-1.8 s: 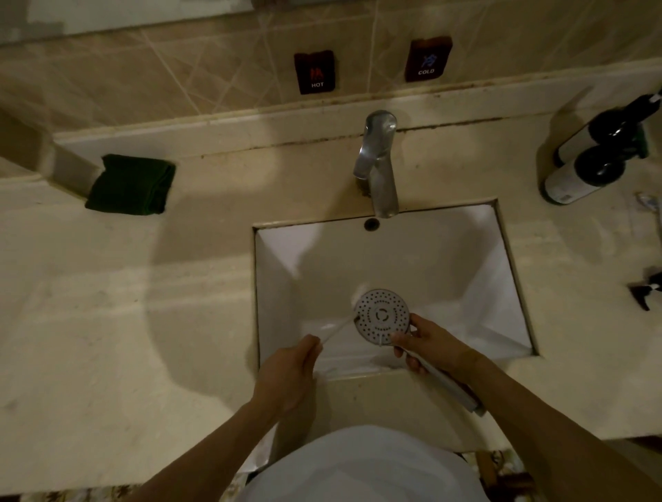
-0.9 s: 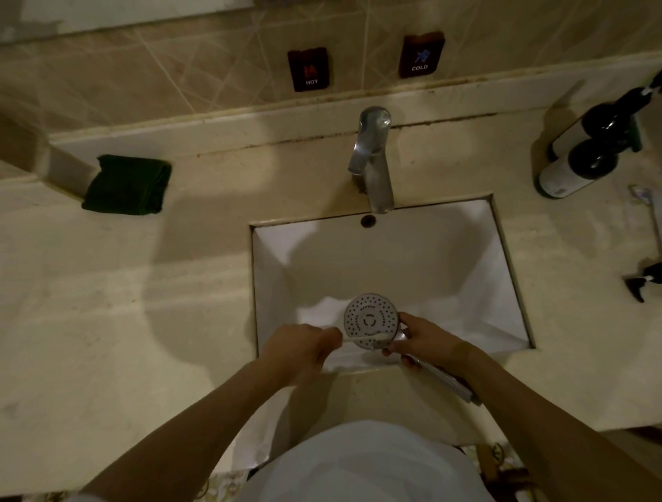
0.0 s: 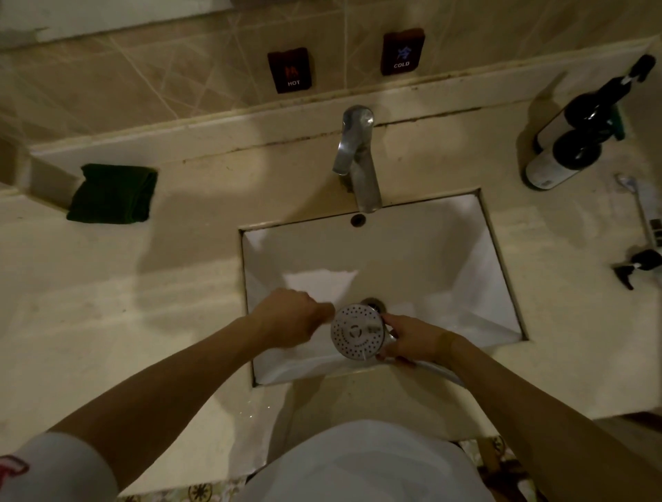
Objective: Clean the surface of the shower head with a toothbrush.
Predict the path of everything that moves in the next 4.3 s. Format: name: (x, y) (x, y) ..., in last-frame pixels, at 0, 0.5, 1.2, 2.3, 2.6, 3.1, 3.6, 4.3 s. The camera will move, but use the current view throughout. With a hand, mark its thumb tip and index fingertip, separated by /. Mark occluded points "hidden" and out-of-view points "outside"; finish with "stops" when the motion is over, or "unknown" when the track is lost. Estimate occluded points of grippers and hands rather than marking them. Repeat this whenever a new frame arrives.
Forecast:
pale toothbrush: (339, 320) (338, 338) (338, 355) (328, 339) (329, 339) (317, 336) (326, 353) (323, 337)
left hand: (322, 313)/(328, 311) (321, 334)/(322, 337) (322, 348)/(319, 354) (320, 343)/(317, 347) (316, 341)/(314, 346) (310, 343)/(310, 349) (319, 352)/(317, 359) (310, 341)/(310, 344)

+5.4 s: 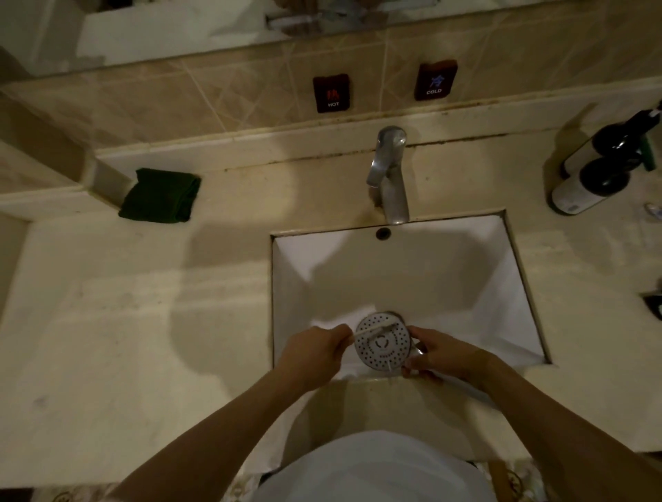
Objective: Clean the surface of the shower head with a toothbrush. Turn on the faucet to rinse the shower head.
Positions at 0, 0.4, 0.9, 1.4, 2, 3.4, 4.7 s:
chrome shower head: (392, 349) (406, 333) (422, 319) (416, 292) (401, 268) (396, 264) (415, 275)
pale toothbrush: (359, 335) (247, 332) (206, 350) hidden hidden hidden hidden
chrome faucet lever: (384, 158) (384, 158) (384, 158) (384, 158) (388, 144) (391, 139) (394, 142)
left hand: (348, 336)/(344, 340) (246, 335)/(245, 336) (211, 349)/(207, 348) (283, 240)/(271, 230) (390, 159)/(396, 112) (390, 160)/(395, 112) (385, 159)/(398, 112)
right hand: (407, 365)/(391, 333) (411, 351)/(405, 322) (414, 337)/(417, 315) (416, 283)/(409, 292) (403, 258)/(396, 271) (399, 248)/(398, 265) (416, 260)/(409, 278)

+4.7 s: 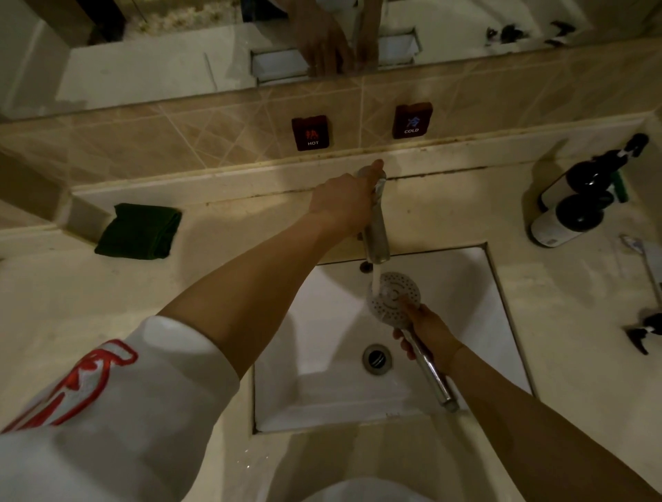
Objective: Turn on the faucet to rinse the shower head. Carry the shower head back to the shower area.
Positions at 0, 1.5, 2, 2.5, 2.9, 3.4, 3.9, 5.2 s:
chrome shower head: (399, 312) (398, 300) (377, 294) (380, 311) (400, 298) (395, 300) (400, 306) outside
chrome faucet lever: (372, 182) (371, 180) (373, 182) (372, 181) (371, 181) (367, 185) (355, 197) (355, 197)
left hand: (364, 199)/(376, 153) (361, 198)/(376, 153) (362, 201)/(376, 153) (362, 200)/(377, 153) (364, 198)/(374, 153) (371, 206)/(371, 162) (384, 299)/(375, 301) outside
right hand: (400, 297)/(394, 313) (403, 289)/(384, 309) (381, 279)/(364, 301) (386, 298)/(385, 301) (403, 286)/(392, 297) (405, 284)/(395, 296) (395, 312)/(408, 294) outside

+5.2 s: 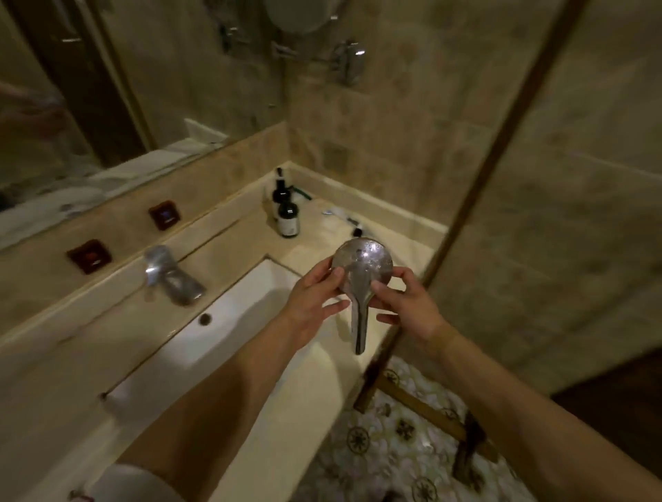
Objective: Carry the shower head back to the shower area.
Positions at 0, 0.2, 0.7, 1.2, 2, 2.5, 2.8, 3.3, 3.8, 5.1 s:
chrome shower head: (362, 282) (456, 303) outside outside hidden hidden hidden hidden hidden hidden
left hand: (344, 271)/(349, 260) (440, 288)/(447, 277) outside outside unknown
right hand: (370, 285)/(378, 278) (466, 307)/(481, 304) outside unknown

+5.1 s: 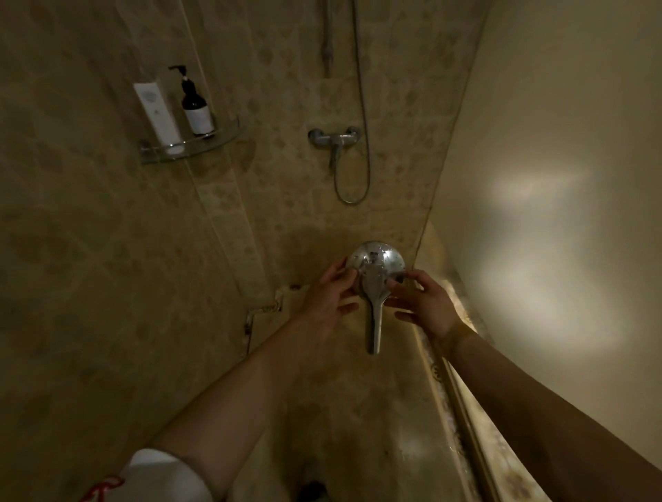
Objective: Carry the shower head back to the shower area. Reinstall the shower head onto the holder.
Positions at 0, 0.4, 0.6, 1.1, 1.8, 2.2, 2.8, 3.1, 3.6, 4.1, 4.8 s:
chrome shower head: (375, 284) (338, 212) (339, 194) (370, 138) (377, 13) outside outside outside outside outside outside
metal shower hose: (364, 116) (364, 116) (364, 116) (364, 116) (364, 116) (364, 116) outside outside outside outside (375, 93)
left hand: (354, 266)/(357, 256) (326, 200)/(329, 195) (327, 184)/(330, 178) (359, 128)/(362, 125) (371, 7)/outside outside outside outside outside outside (385, 64)/(384, 70)
right hand: (386, 278)/(390, 270) (348, 208)/(353, 205) (348, 192)/(353, 189) (378, 133)/(381, 135) (379, 8)/(382, 10) outside outside outside outside outside outside

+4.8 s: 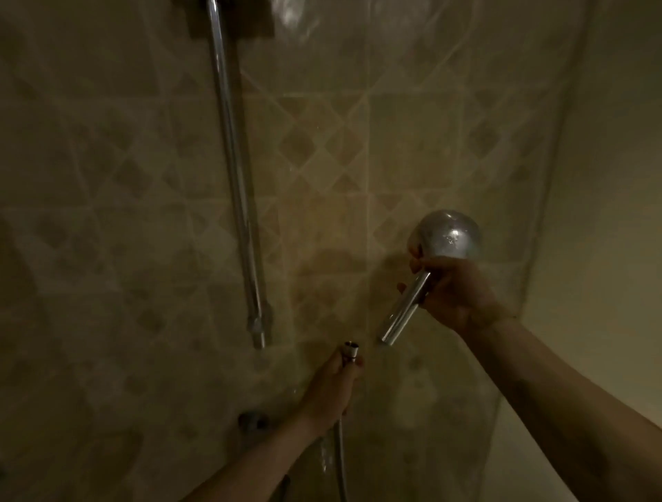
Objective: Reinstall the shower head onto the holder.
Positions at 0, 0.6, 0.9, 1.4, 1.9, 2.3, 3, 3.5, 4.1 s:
chrome shower head: (437, 254) (407, 410) (405, 436) (406, 476) (428, 480) (412, 482) (392, 467) (410, 477) (401, 467)
metal shower hose: (340, 440) outside outside outside outside outside outside outside outside
left hand: (359, 367)/(360, 376) outside outside outside outside outside outside outside outside
right hand: (417, 268)/(407, 253) (378, 426)/(400, 387) (374, 463)/(405, 418) outside/(381, 477) (372, 481)/(383, 487) (361, 498)/(368, 477) outside/(352, 478) (353, 494)/(359, 468) (350, 494)/(358, 491)

